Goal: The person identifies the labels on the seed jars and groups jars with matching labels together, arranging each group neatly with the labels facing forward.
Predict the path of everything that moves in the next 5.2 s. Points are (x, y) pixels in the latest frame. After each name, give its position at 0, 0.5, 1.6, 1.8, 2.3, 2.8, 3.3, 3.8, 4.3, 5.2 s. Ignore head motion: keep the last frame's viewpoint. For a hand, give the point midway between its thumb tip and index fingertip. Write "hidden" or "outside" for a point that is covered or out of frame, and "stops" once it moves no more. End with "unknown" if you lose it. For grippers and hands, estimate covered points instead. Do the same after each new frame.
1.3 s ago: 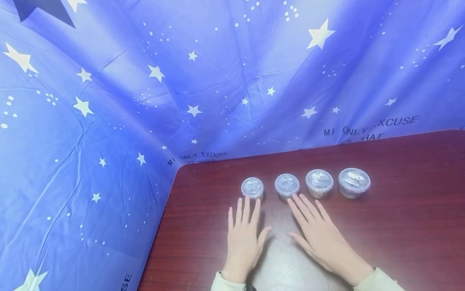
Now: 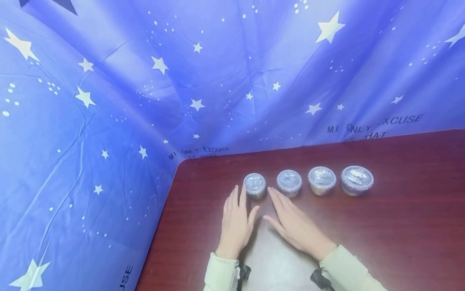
seed jar with yellow label: (255, 186) (255, 186) (254, 185) (254, 185) (254, 185) (254, 185) (254, 187) (263, 188) (272, 192) (289, 203)
left hand: (253, 197) (249, 192) (253, 185) (253, 185) (253, 186) (253, 186) (253, 189) (260, 190) (269, 191) (283, 194)
right hand: (272, 203) (268, 198) (266, 187) (266, 186) (265, 185) (264, 185) (264, 188) (273, 189) (284, 191) (302, 194)

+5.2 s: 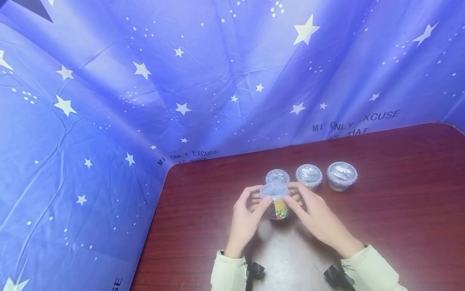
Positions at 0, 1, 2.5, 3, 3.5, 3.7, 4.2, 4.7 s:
seed jar with yellow label: (276, 201) (284, 202) stops
left hand: (271, 193) (278, 192) (284, 191) (286, 193) (287, 192) (286, 192) (289, 193) (285, 191)
right hand: (289, 192) (295, 192) (298, 189) stops

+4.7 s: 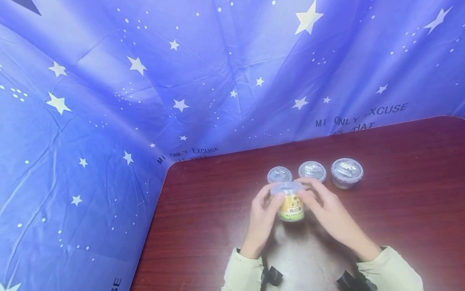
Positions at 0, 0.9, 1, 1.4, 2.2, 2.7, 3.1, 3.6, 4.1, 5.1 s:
seed jar with yellow label: (289, 201) (291, 203) (291, 203) (289, 203) (277, 206) (262, 202) (253, 200) (244, 200) (240, 198) (236, 199)
left hand: (287, 190) (287, 192) (287, 192) (286, 193) (273, 195) (260, 193) (250, 194) (242, 196) (237, 197) (234, 195)
right hand: (301, 187) (300, 188) (300, 188) (300, 189) (288, 193) (274, 193) (262, 194) (253, 197) (249, 197) (246, 200)

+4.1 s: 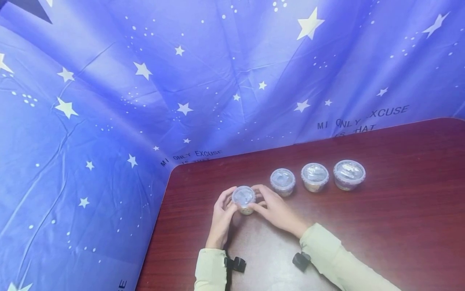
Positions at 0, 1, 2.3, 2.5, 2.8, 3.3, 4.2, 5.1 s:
left hand: (241, 198) (237, 197) (242, 194) (249, 195) (257, 195) (271, 195) (275, 190) (277, 184)
right hand: (252, 198) (250, 202) (276, 193) (283, 192) (295, 189) (302, 190) (297, 187) (293, 183)

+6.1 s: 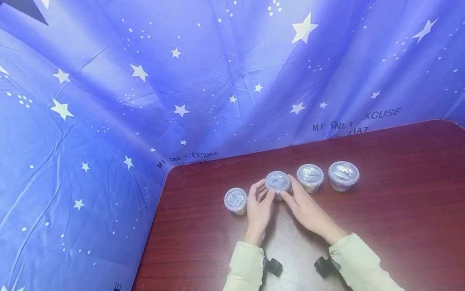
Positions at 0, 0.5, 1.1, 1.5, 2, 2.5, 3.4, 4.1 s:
seed jar with purple label: (278, 184) (279, 189) (284, 195) (284, 200) stops
left hand: (273, 186) (274, 188) (277, 194) (275, 197) (279, 197) stops
right hand: (290, 184) (292, 188) (297, 191) stops

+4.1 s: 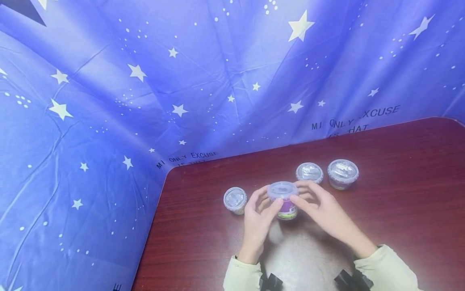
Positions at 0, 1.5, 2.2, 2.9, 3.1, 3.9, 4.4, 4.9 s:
seed jar with purple label: (285, 200) (285, 201) (282, 203) (279, 200) (276, 196) (259, 181) (250, 176) (242, 173)
left hand: (280, 195) (280, 194) (278, 195) (273, 192) (269, 190) (254, 177) (247, 172) (239, 171)
right hand: (296, 192) (294, 192) (293, 193) (289, 189) (285, 186) (268, 173) (258, 170) (249, 168)

